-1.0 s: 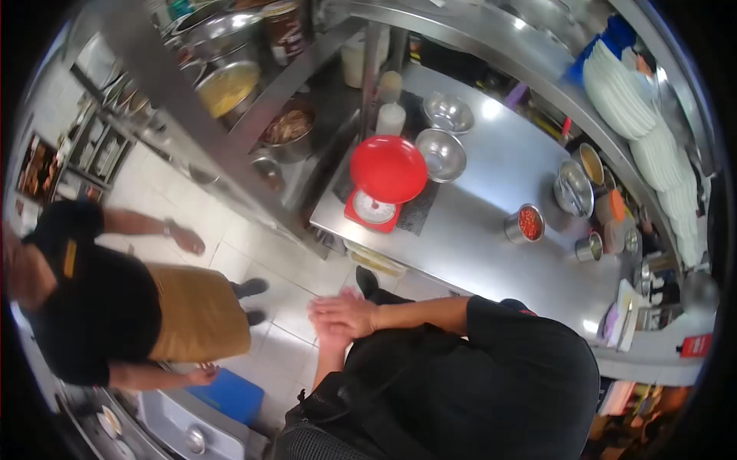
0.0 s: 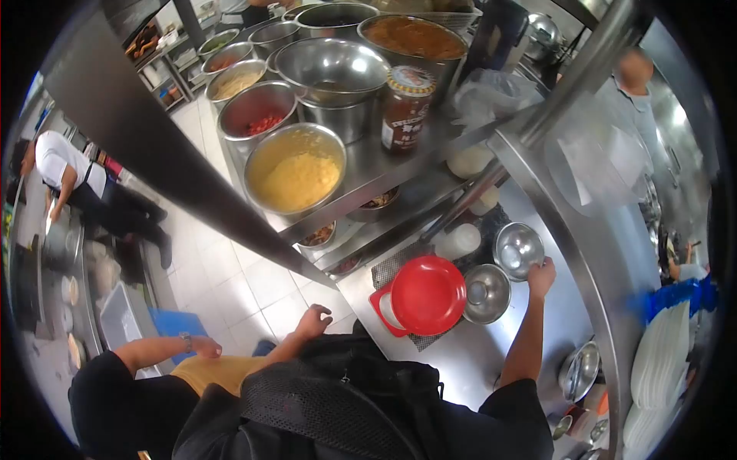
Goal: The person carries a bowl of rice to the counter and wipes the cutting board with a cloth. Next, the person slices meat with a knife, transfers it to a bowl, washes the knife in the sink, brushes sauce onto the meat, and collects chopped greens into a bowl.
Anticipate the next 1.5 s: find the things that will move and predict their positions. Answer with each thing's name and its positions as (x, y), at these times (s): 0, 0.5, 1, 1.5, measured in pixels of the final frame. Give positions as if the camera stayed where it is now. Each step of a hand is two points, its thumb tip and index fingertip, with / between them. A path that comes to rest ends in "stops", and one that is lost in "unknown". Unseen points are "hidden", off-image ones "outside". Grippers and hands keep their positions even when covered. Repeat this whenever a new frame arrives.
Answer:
small stainless steel bowl: (518, 250) (554, 277) (301, 330) (203, 261)
left hand: (331, 315)/(329, 309) (292, 306)/(295, 309) (259, 293)/(290, 296) (204, 276)/(211, 273)
right hand: (534, 257)/(546, 251) (555, 298)/(559, 292) (325, 333)/(328, 312) (199, 269)/(205, 259)

